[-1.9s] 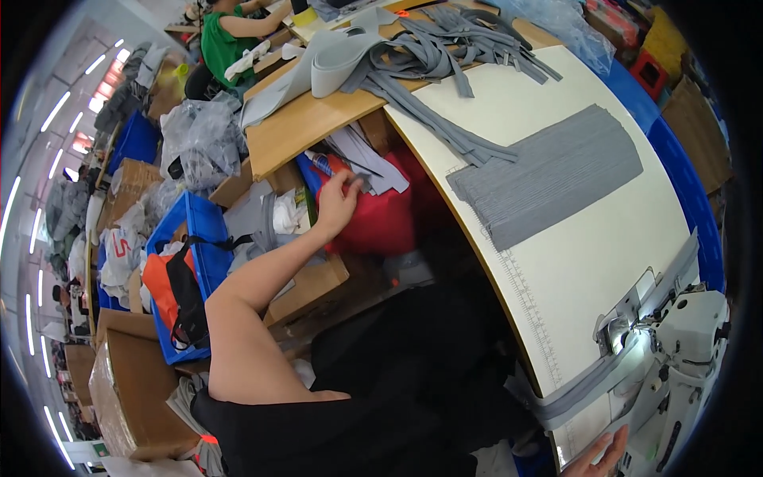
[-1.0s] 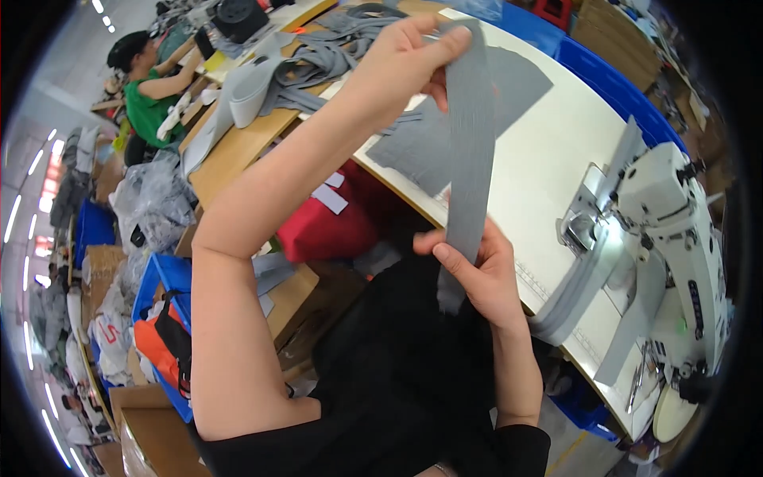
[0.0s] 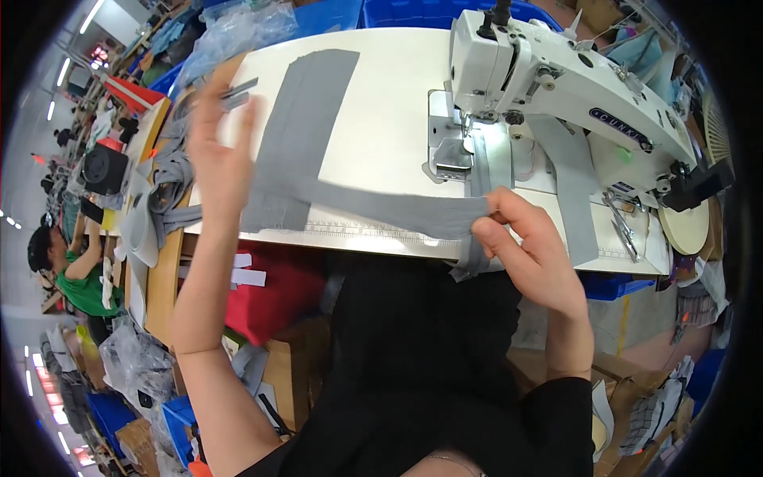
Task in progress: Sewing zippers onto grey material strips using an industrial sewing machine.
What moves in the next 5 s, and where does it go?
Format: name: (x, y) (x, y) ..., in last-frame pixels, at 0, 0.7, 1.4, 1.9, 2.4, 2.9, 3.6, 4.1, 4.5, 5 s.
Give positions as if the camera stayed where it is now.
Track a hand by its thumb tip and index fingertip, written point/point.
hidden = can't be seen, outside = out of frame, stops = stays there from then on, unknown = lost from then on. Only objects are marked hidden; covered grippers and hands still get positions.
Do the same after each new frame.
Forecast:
dark grey fabric strip with white backing: (358, 203) (386, 165) (455, 221) (461, 222) (452, 218) (478, 198) (472, 220) (474, 223) (472, 220) (473, 217)
left hand: (261, 111)/(246, 80) (384, 66)/(396, 96) (434, 142)/(429, 155) (452, 172)/(458, 135) (442, 168)/(450, 155) (449, 177)/(458, 162) (448, 190)/(461, 165) (452, 194)/(462, 156) (454, 185)/(459, 155) (451, 161)/(453, 153)
right hand: (477, 228)/(482, 227) (485, 280)/(467, 260) (467, 246)/(455, 247) (467, 250)/(465, 225) (461, 249)/(456, 224) (481, 211)/(497, 193) (470, 175)/(484, 166) (479, 167)/(488, 170) (475, 164)/(482, 161) (483, 186)/(472, 166)

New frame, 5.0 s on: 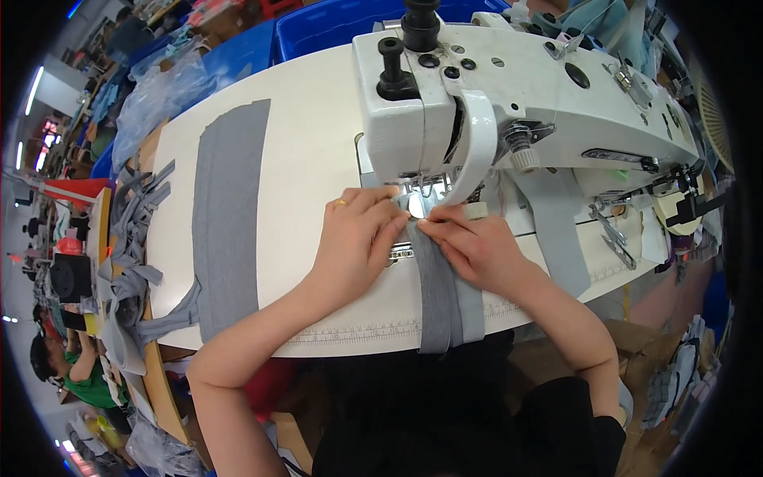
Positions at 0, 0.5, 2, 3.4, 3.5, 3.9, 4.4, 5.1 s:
dark grey fabric strip with white backing: (436, 286) (430, 287) (426, 287) (392, 313) (401, 307) (416, 292) (424, 339) (428, 344)
grey zipper sewn to a light grey strip: (470, 304) (470, 304) (470, 304) (449, 275) (450, 275) (456, 276) (467, 343) (470, 350)
left hand: (398, 226)/(398, 213) (395, 198)/(388, 199) (410, 238)/(399, 208) (364, 340)/(383, 343) (388, 354)/(398, 348) (428, 354)/(432, 350) (457, 400)/(455, 394) (461, 416)/(456, 403)
right hand: (442, 243)/(424, 226) (442, 244)/(424, 226) (442, 240)/(423, 222) (427, 362)/(440, 362) (428, 358)/(440, 358) (432, 356)/(430, 356) (456, 422)/(455, 428) (459, 429)/(471, 433)

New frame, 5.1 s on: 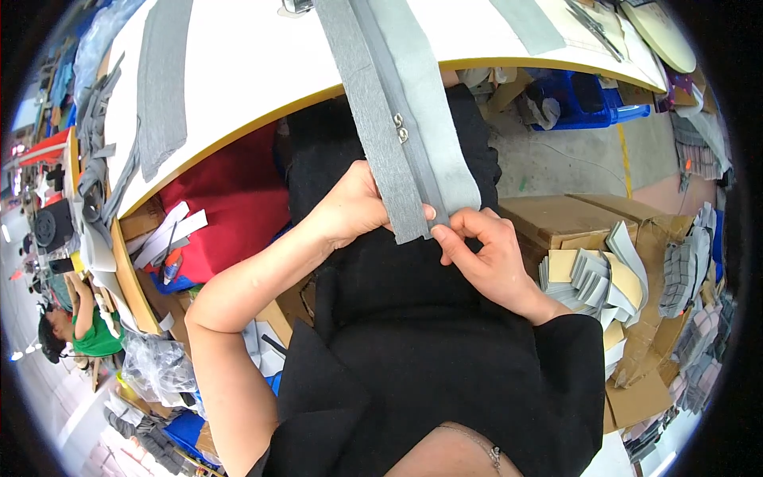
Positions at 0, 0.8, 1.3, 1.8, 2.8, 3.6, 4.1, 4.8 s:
dark grey fabric strip with white backing: (372, 113) (345, 79) (336, 53) (336, 53) (336, 53) (346, 54) (347, 61) (345, 47)
grey zipper sewn to a light grey strip: (423, 107) (406, 89) (395, 67) (388, 56) (387, 60) (389, 59) (392, 58) (395, 53)
left hand: (432, 210)/(425, 197) (296, 126)/(354, 98) (374, 94)/(377, 107) (367, 99)/(376, 113) (370, 104)/(376, 116) (313, 18)/outside (308, 11)/outside (316, 10)/outside
right hand: (435, 235)/(453, 244) (436, 245)/(434, 240) (432, 246)/(430, 242) (423, 243)/(421, 239) (418, 247)/(416, 240) (418, 243)/(413, 237) (416, 242)/(410, 233) (411, 230)/(403, 221)

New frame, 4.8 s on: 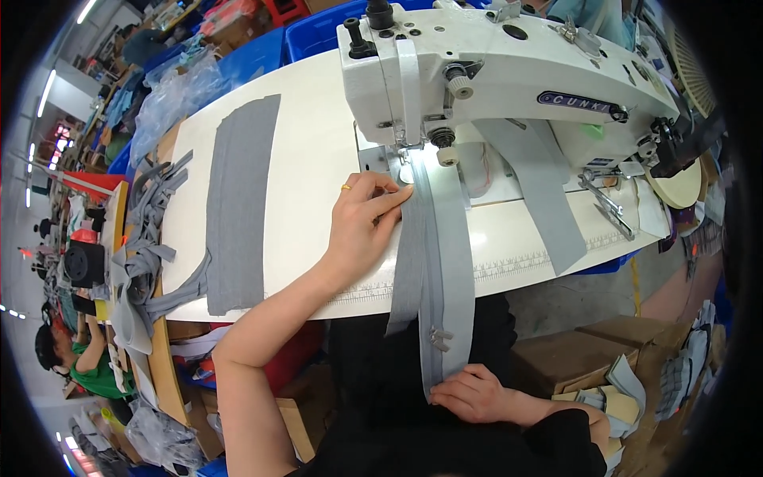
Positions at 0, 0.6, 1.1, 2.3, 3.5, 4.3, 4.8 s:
dark grey fabric strip with white backing: (409, 244) (407, 242) (408, 235) (414, 231) (415, 232) (416, 230) (413, 221)
grey zipper sewn to a light grey strip: (447, 250) (446, 240) (444, 228) (447, 212) (449, 214) (447, 213) (444, 202)
right hand: (441, 402)/(436, 396) (436, 374)/(433, 367) (431, 340)/(429, 334) (436, 294)/(432, 285) (442, 294)/(436, 286) (443, 279)/(434, 267) (442, 266)/(433, 253)

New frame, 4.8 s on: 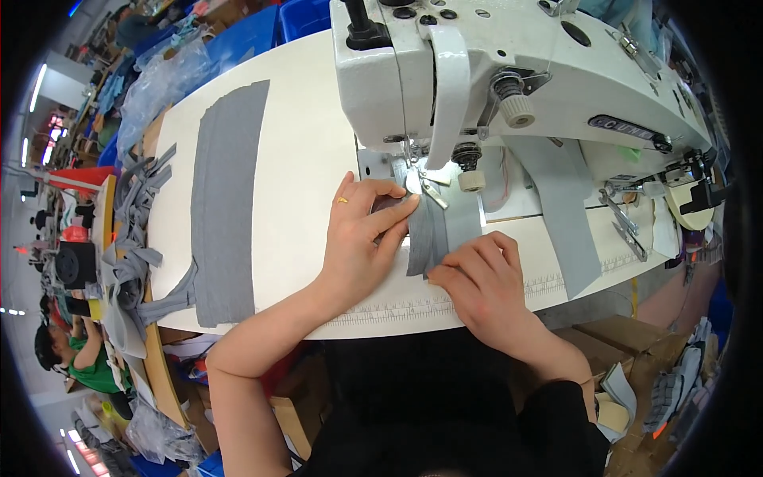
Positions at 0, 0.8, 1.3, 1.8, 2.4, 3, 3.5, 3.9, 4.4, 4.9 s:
dark grey fabric strip with white backing: (418, 229) (416, 221) (415, 216) (413, 196) (386, 121) (357, 50) stops
grey zipper sewn to a light grey strip: (455, 215) (455, 206) (451, 208) (440, 190) (401, 111) (358, 41) stops
light grey fabric strip: (564, 212) (564, 212) (564, 212) (564, 212) (564, 212) (554, 163) (460, 267) (399, 342) (462, 306) (458, 305)
grey zipper: hidden hidden hidden hidden hidden hidden hidden hidden (169, 308) (168, 289)
left hand: (401, 222)/(415, 205) (399, 224)/(415, 201) (404, 228)/(418, 203) (413, 225)/(410, 204) (411, 220)/(406, 183) (416, 210)/(407, 195) (472, 241)/(482, 232) (469, 275)/(474, 251) (200, 213)/(209, 209) (178, 284)/(173, 276)
right hand: (449, 285)/(441, 273) (443, 272)/(436, 257) (447, 265)/(437, 242) (457, 256)/(455, 253) (459, 235)/(450, 225) (560, 185)/(561, 182) (452, 346)/(457, 342) (466, 283)/(481, 241) (487, 215)/(495, 217) (490, 211)/(499, 212)

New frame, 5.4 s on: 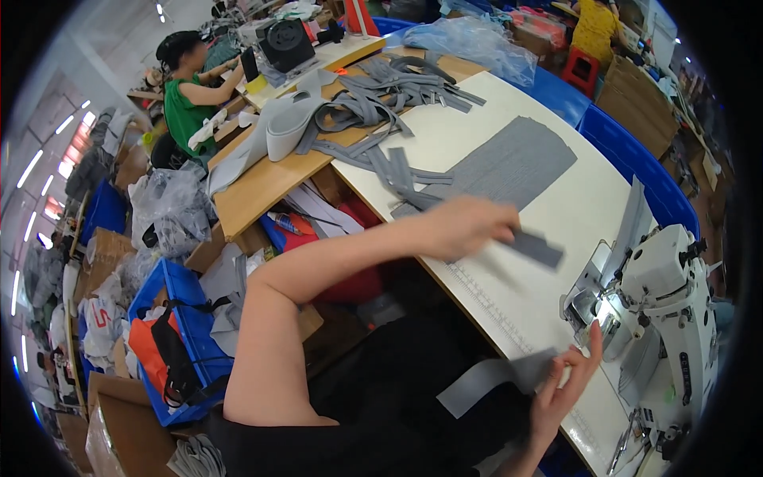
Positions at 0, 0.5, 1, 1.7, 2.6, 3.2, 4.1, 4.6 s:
light grey fabric strip: (507, 372) (497, 354) (498, 353) (500, 353) (468, 391) (526, 424) (585, 429) (588, 417)
grey zipper: (459, 217) (491, 266) (447, 94) (571, 258) (541, 352) (579, 374) (569, 426) (588, 406)
grey zipper: (381, 171) (381, 171) (414, 166) (458, 161) stops
left hand: (504, 239)/(507, 230) (491, 276)/(499, 267) (444, 98)/(441, 99) (572, 209)/(568, 245) (594, 288)/(583, 294) (587, 314)/(579, 348) (590, 410)/(593, 399) (588, 382)/(593, 366)
right hand: (564, 354)/(564, 356) (541, 331)/(543, 335) (548, 332)/(547, 337) (521, 331)/(525, 333) (475, 422)/(483, 424) (549, 426)/(553, 430) (626, 408)/(627, 408) (617, 394)/(618, 393)

